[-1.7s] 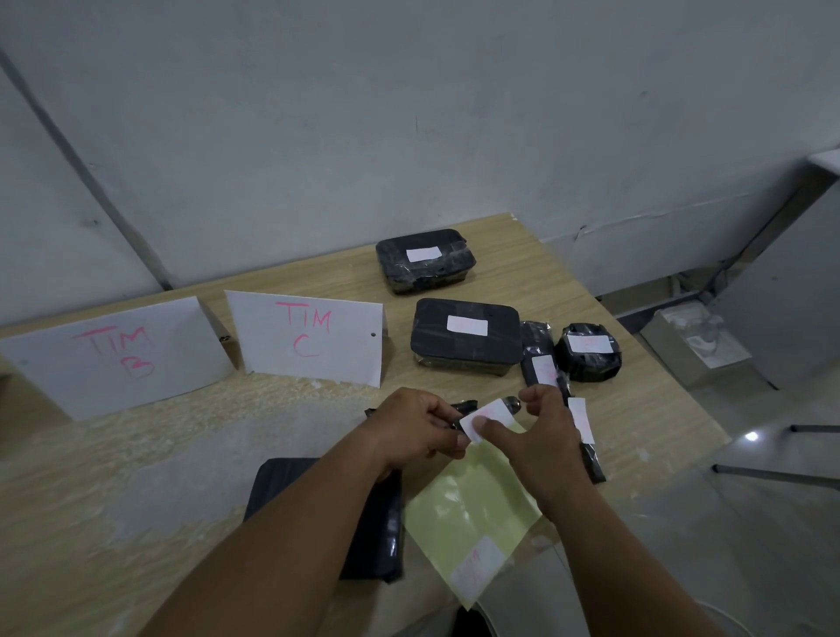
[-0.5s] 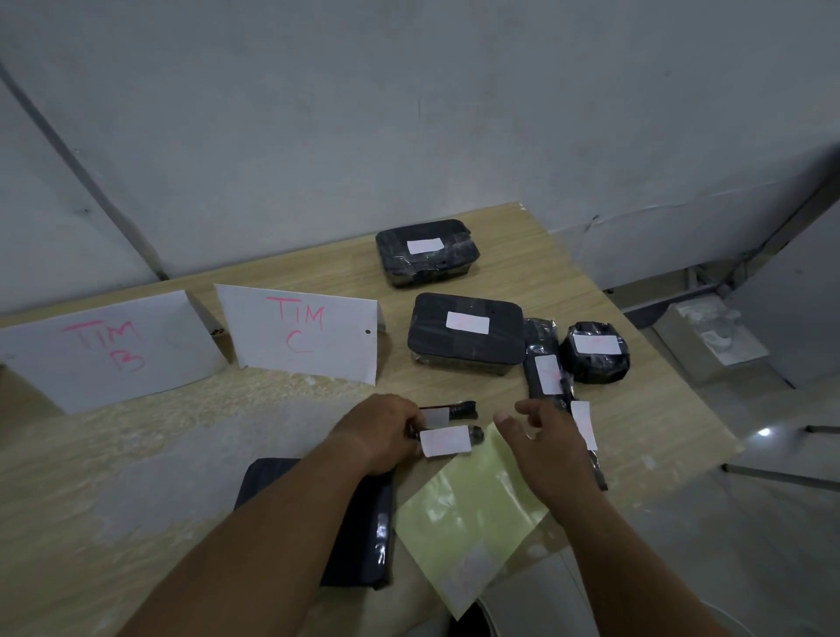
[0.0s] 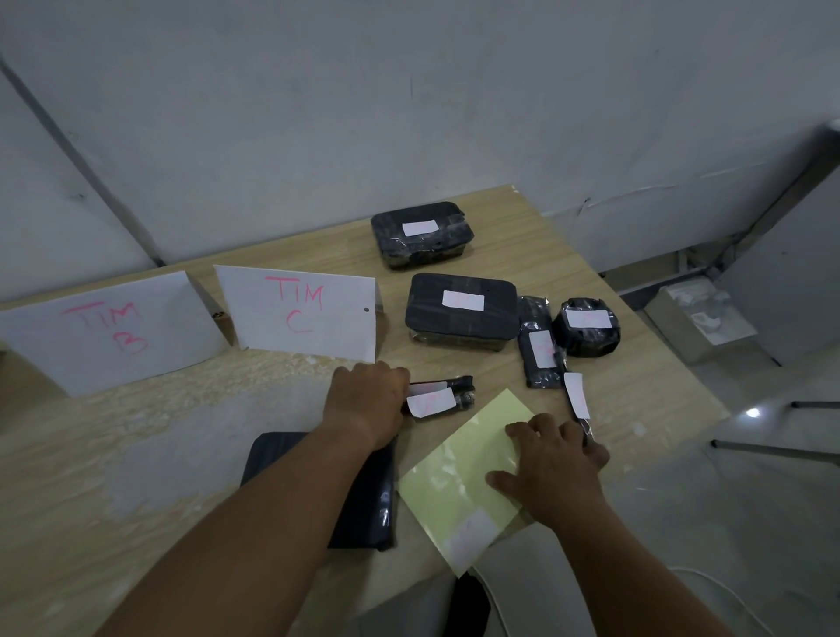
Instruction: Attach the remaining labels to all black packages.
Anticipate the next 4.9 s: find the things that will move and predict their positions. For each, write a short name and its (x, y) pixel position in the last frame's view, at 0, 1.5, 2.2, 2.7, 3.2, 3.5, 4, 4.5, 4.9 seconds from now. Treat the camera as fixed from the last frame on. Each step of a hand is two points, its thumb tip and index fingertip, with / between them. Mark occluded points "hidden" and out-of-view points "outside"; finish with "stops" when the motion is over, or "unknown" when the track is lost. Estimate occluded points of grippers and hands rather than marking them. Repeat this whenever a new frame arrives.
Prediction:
yellow label backing sheet: (470, 479) (502, 461) (505, 460) (507, 457) (508, 460) (506, 458) stops
left hand: (400, 402)/(399, 388) (445, 461)/(455, 450) (435, 475)/(450, 461) (434, 475)/(446, 461) (439, 474)/(445, 464) (437, 478)/(450, 462) (455, 516)/(480, 459) stops
right hand: (486, 466)/(508, 421) (452, 533)/(477, 491) (450, 532)/(460, 493) (448, 533)/(455, 499) (450, 531)/(449, 502) (448, 524)/(472, 480) (455, 512)/(478, 487) (472, 495)/(482, 480) (477, 496)/(477, 500)

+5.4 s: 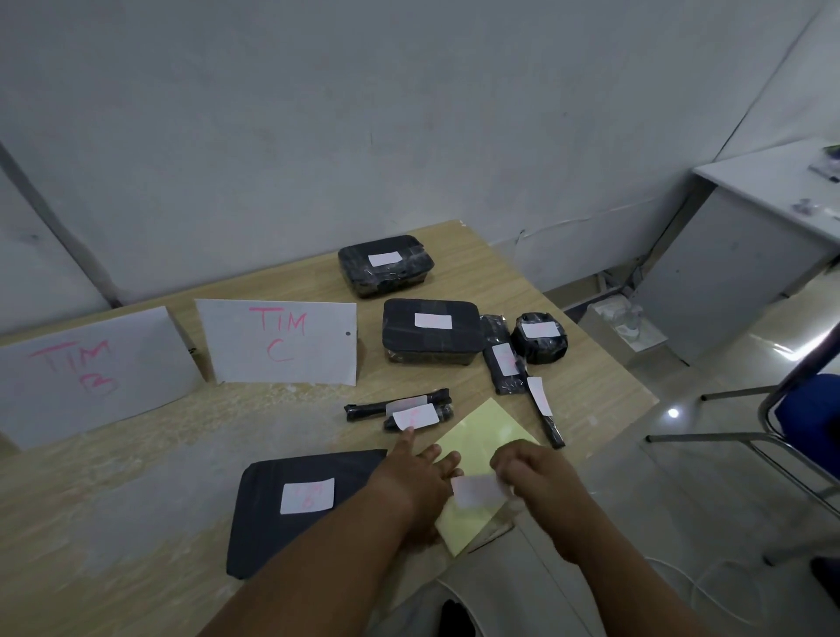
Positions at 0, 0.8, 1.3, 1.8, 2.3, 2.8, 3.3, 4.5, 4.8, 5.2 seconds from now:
white sticker label: (478, 491) (487, 339) (461, 323) (508, 300) (513, 285) (506, 282) (495, 290) (471, 309) (456, 337) (451, 350)
thin black wrapped pen package: hidden hidden (464, 310) (464, 310) (469, 292) (474, 272) (477, 294) (468, 306) (455, 333) (452, 347)
matte black box package: (433, 328) (433, 328) (410, 324) stops
left hand: (440, 523)/(464, 465) (440, 373)/(440, 359) (404, 356)/(394, 330) (466, 287)/(457, 288) (461, 295)/(459, 296) (466, 245)/(452, 241) (455, 268)/(450, 278) (443, 285)/(439, 295) (453, 305)/(426, 327) (446, 334)/(419, 342)
right hand: (502, 466)/(496, 479) (502, 342)/(509, 346) (475, 324)/(477, 327) (521, 306)/(519, 306) (528, 289)/(524, 291) (519, 285)/(520, 285) (512, 289)/(511, 294) (486, 298)/(503, 292) (472, 323)/(480, 325) (464, 334)/(477, 335)

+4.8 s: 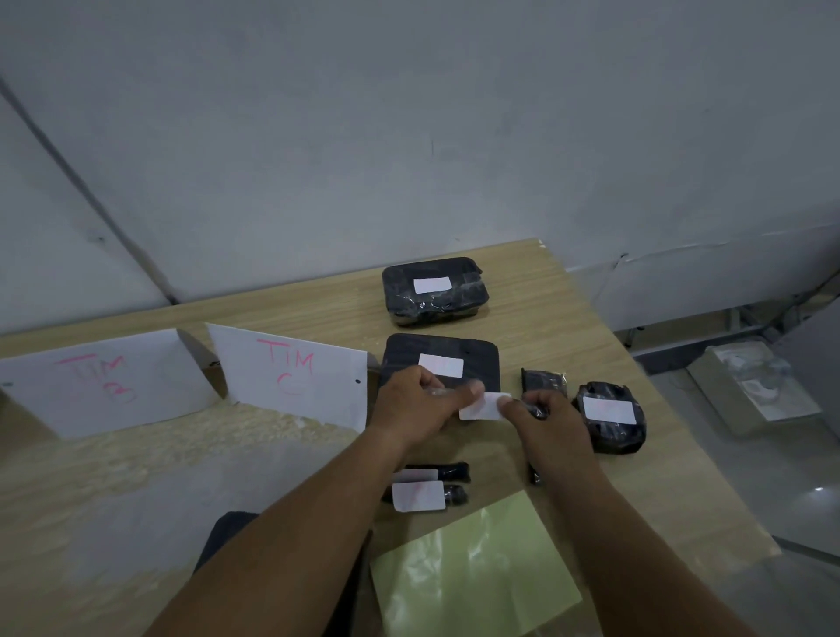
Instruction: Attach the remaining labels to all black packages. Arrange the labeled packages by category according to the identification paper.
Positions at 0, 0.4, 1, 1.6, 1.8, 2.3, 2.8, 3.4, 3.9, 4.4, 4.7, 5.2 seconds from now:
white sticker label: (484, 407) (478, 419) (460, 447) (457, 450) (467, 451) stops
thin black wrapped pen package: (484, 402) (480, 415) (464, 442) (460, 444) (468, 446) stops
flat black rectangular package: (230, 539) (230, 539) (230, 539) (230, 539) (230, 539) outside (230, 628) (65, 530) (31, 365) (58, 262) (101, 286) (128, 318)
left hand: (478, 376)/(447, 391) (469, 404)/(436, 407) (450, 426)/(426, 431) (410, 420)/(398, 427) (344, 434)/(329, 436) (248, 544)/(235, 504) (245, 552)/(214, 526) (52, 477)/(20, 475) outside outside (34, 299)/(40, 294) (61, 339)/(71, 343)
right hand: (505, 396)/(520, 396) (495, 407)/(516, 406) (478, 433)/(508, 433) (478, 434)/(512, 429) (428, 476)/(452, 483) (338, 584)/(376, 564) (337, 589)/(365, 589) (189, 481)/(230, 491) (146, 333)/(170, 349) (135, 241)/(167, 250) (172, 278)/(185, 283) (196, 310)/(187, 316)

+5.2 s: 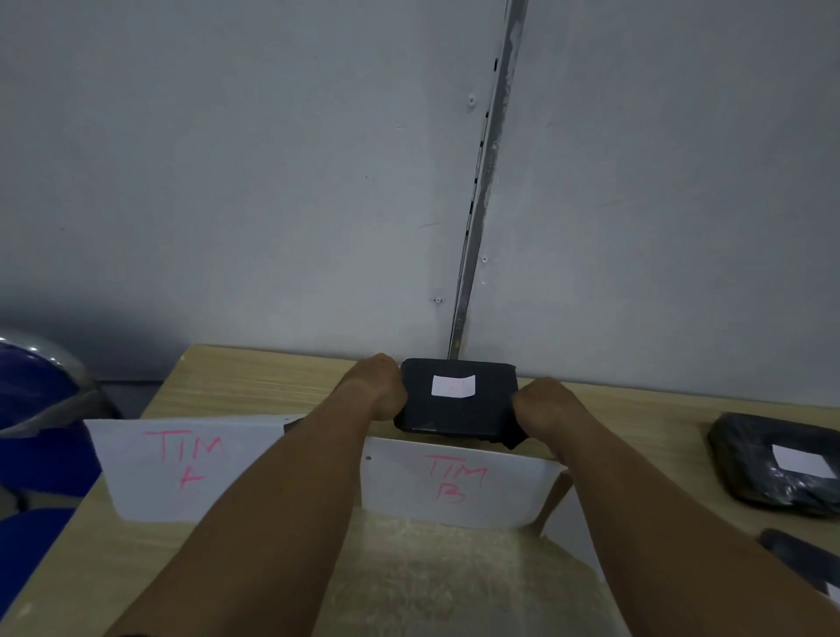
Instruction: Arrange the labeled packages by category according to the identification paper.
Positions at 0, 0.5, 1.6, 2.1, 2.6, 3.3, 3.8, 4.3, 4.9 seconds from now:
matte black box package: (807, 562) (807, 562) (807, 562) (807, 562) (807, 562) (826, 599) (839, 470) (486, 386) (233, 351)
left hand: (385, 398)/(388, 402) (396, 399)/(398, 413) (458, 523)/(449, 467) (658, 509)/(658, 511) (812, 494)/(784, 483) (774, 548)/(761, 530) (795, 435)/(771, 439) (396, 364)/(396, 376) (120, 331)/(135, 337)
right hand: (526, 413)/(523, 420) (520, 408)/(518, 424) (480, 513)/(483, 473) (695, 510)/(714, 539) outside outside outside (594, 387)/(581, 410) (299, 342)/(300, 374)

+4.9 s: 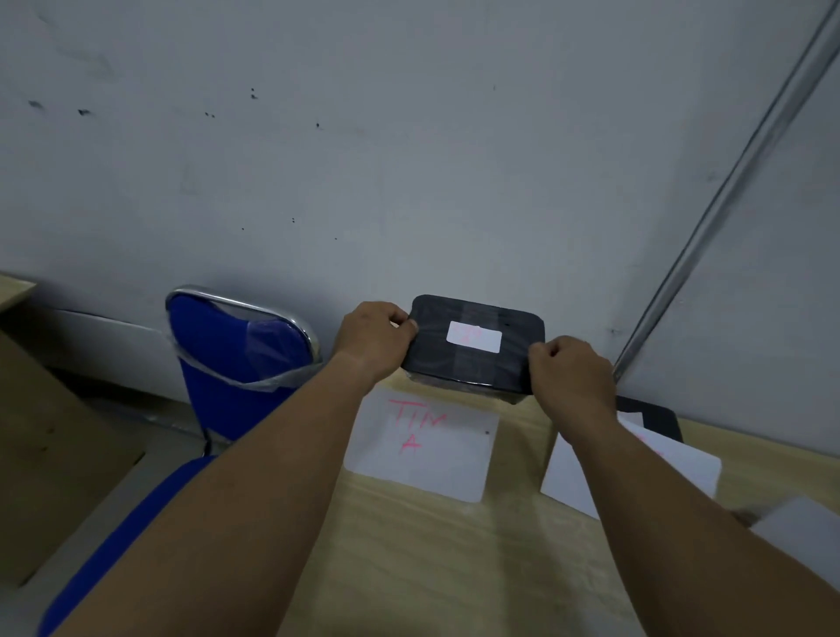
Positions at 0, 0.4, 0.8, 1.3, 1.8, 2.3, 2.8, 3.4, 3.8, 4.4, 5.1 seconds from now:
matte black box package: (474, 345) (436, 337) (430, 358) (433, 367) stops
glossy taped black box package: outside outside outside outside outside outside outside outside outside outside (825, 477)
left hand: (412, 317)/(411, 324) (377, 323)/(389, 327) (378, 344)/(386, 344) (383, 358)/(391, 357) (400, 320)/(395, 333) (622, 411)/(597, 429) outside outside outside outside (768, 472)/(766, 461)
right hand: (544, 344)/(539, 370) (497, 342)/(493, 358) (480, 367)/(481, 371) (483, 381)/(486, 383) (495, 351)/(501, 372) (741, 455)/(737, 496) outside outside outside outside outside

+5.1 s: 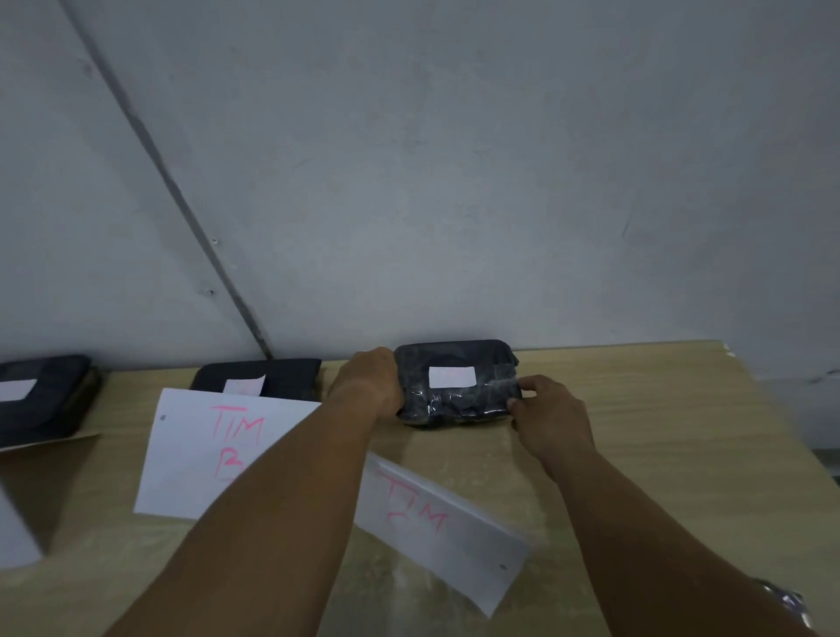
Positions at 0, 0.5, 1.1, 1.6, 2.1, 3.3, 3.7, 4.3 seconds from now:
short black wrapped stick package: outside outside outside outside outside (219, 598) (197, 426) (245, 356)
left hand: (389, 399)/(386, 388) (395, 378)/(385, 380) outside outside outside (127, 630)/(127, 632) (130, 449)/(120, 455) (190, 350)/(199, 351)
right hand: (513, 398)/(511, 384) (518, 401)/(514, 407) outside outside outside (241, 624)/(264, 601) (222, 425)/(237, 414) (272, 344)/(279, 347)

